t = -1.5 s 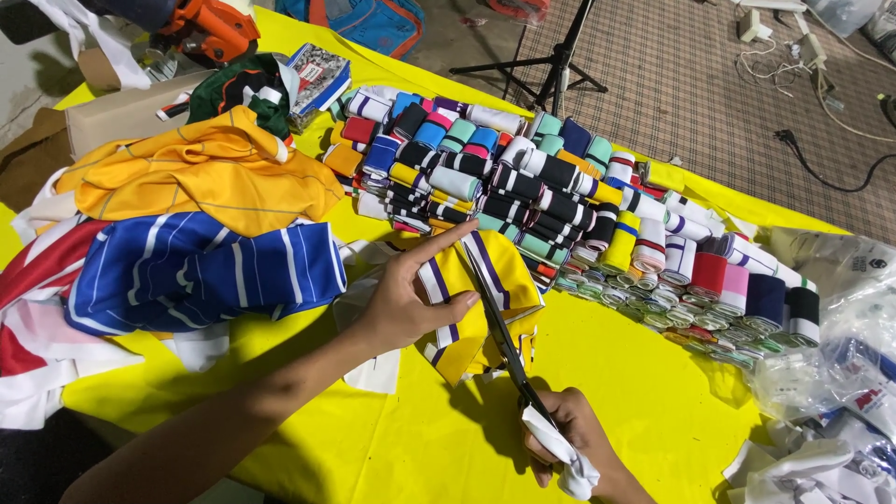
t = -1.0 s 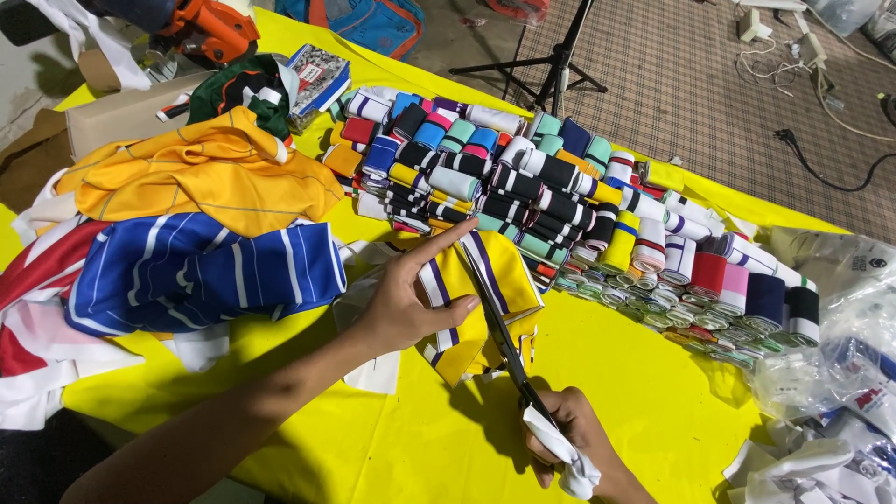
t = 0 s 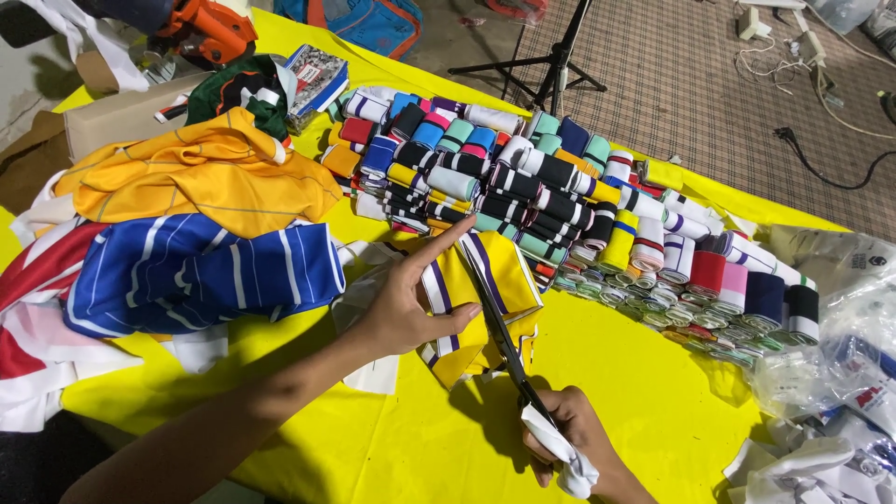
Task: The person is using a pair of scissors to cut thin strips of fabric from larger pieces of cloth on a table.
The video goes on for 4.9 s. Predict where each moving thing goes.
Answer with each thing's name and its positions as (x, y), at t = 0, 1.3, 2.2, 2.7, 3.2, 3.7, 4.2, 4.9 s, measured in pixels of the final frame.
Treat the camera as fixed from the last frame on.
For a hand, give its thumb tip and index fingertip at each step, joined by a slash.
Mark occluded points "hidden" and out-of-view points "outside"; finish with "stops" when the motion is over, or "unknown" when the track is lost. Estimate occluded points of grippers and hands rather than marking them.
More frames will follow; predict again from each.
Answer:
black scissors with cloth-wrapped handle: (515, 367) (513, 366) (511, 329) stops
yellow fabric piece with purple and white trim: (479, 298) (474, 304) (481, 280) stops
left hand: (478, 307)/(474, 222) (471, 295)/(476, 224) (483, 260)/(486, 180) (480, 264)/(481, 182) (480, 266)/(480, 180) (465, 237)/(468, 174) (466, 246)/(472, 184) (471, 257)/(477, 187)
right hand: (513, 424)/(534, 443) (510, 424)/(529, 439) (505, 382)/(519, 400) (494, 383)/(520, 408) (510, 380)/(521, 400) (508, 380)/(521, 400) (502, 383)/(527, 404) (515, 391)/(526, 404)

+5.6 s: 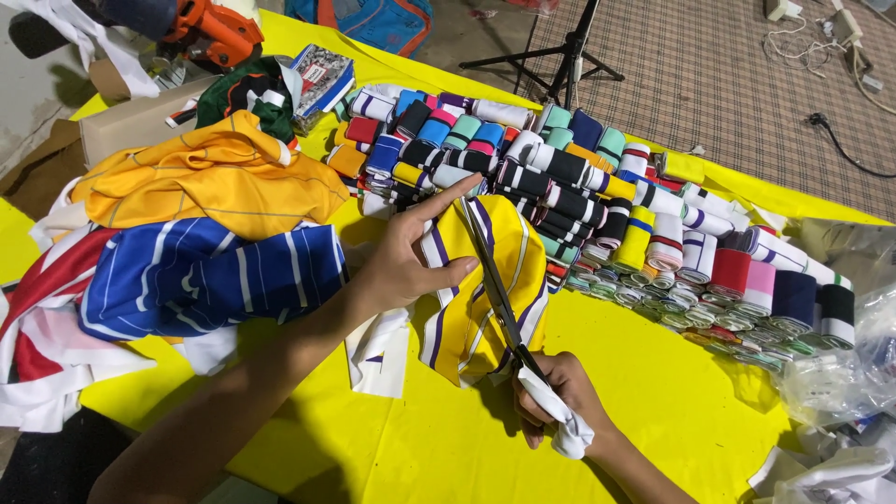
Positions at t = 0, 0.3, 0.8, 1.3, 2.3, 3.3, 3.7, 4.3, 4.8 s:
right hand: (510, 384)/(523, 404) (507, 386)/(531, 409) (517, 385)/(538, 409) (523, 392)/(535, 409) (509, 383)/(541, 411) (517, 386)/(530, 407) (512, 387)/(506, 400) (504, 387)/(526, 404) (504, 400)/(528, 422)

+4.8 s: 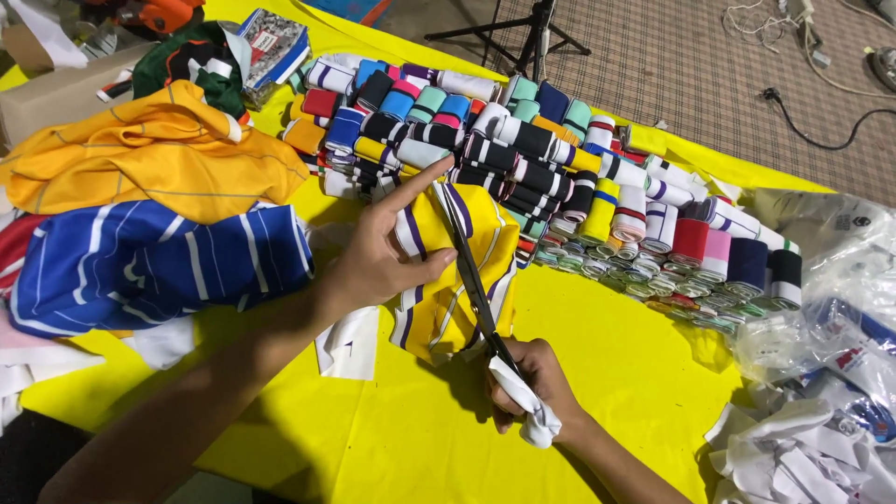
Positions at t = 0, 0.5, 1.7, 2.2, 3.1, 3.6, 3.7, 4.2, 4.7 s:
left hand: (453, 256)/(453, 166) (451, 257)/(451, 170) (452, 257)/(451, 165) (446, 256)/(449, 162) (446, 255)/(448, 161) (437, 226)/(436, 150) (437, 223)/(437, 165) (443, 245)/(453, 173) (447, 247)/(450, 169)

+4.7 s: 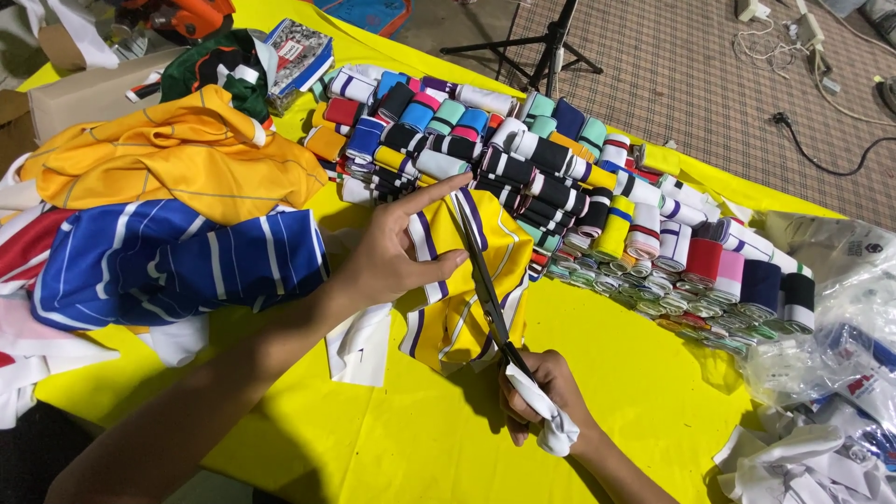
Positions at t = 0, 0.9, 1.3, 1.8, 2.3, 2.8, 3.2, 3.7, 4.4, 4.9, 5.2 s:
left hand: (465, 256)/(470, 180) (466, 263)/(468, 171) (467, 264)/(468, 173) (468, 272)/(471, 173) (459, 234)/(462, 172) (464, 248)/(466, 184) (467, 258)/(470, 183) (468, 262)/(468, 179) (467, 265)/(466, 177) (465, 245)/(468, 173) (458, 236)/(463, 178)

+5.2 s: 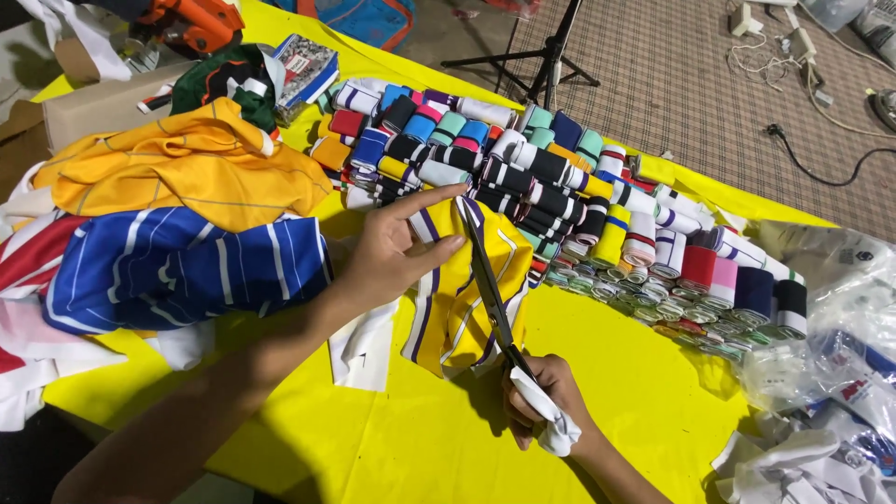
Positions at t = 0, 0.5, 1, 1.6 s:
left hand: (461, 244)/(466, 188) (465, 265)/(471, 188) stops
right hand: (503, 384)/(513, 406) (501, 389)/(519, 412) (498, 388)/(519, 410) (508, 403)/(527, 414)

